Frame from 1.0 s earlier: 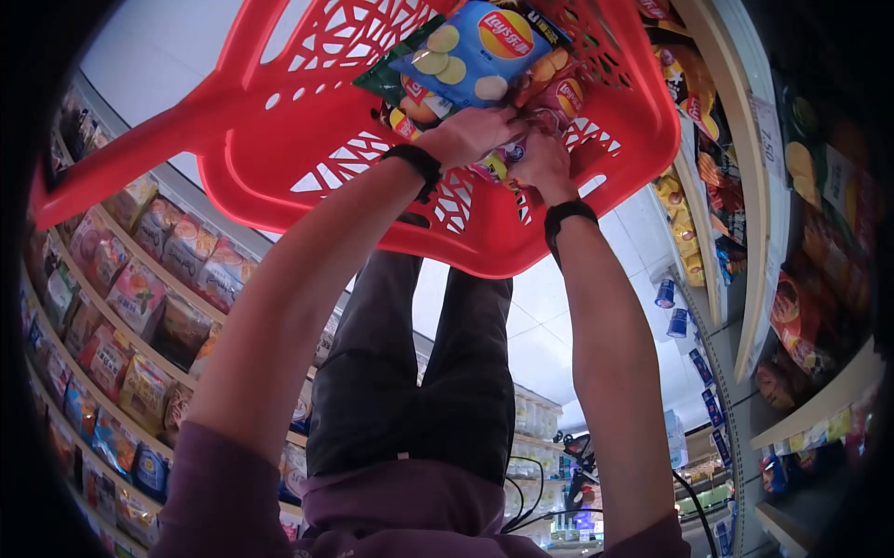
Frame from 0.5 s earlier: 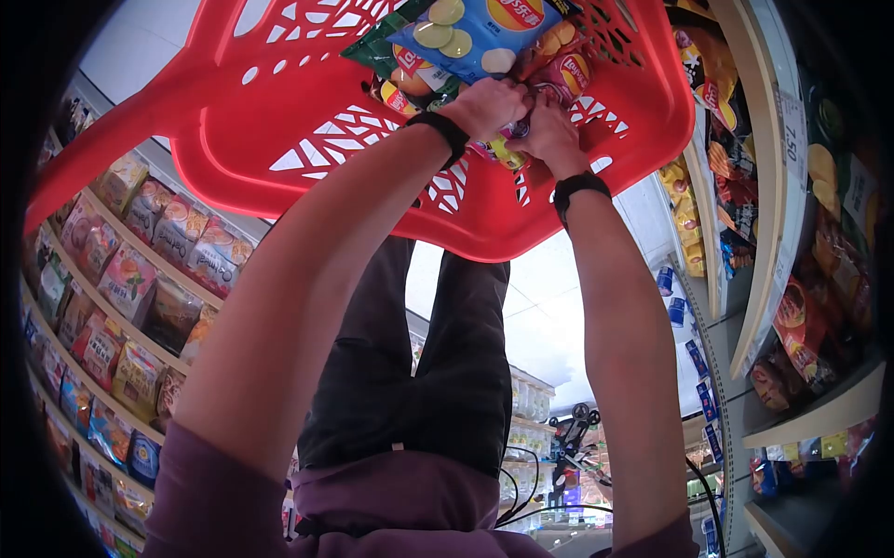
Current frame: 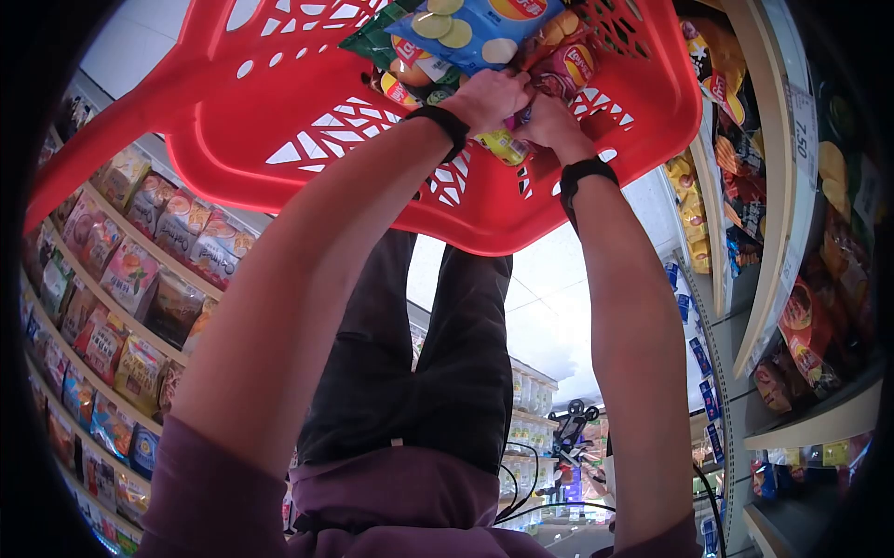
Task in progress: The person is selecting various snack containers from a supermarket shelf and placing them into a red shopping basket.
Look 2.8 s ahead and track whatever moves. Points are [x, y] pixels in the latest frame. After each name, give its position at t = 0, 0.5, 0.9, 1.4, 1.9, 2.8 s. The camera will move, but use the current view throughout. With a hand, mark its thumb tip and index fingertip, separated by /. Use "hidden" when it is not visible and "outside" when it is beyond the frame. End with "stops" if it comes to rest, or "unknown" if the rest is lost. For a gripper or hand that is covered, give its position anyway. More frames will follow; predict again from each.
left hand: [508, 109]/[521, 93] [506, 112]/[522, 94] [509, 106]/[520, 96] [496, 139]/[502, 133] [508, 116]/[507, 113] [490, 135]/[490, 123]
right hand: [518, 139]/[531, 96] [507, 133]/[536, 88] [505, 128]/[524, 108] [517, 129]/[530, 113] [505, 121]/[524, 102] [515, 132]/[529, 113]

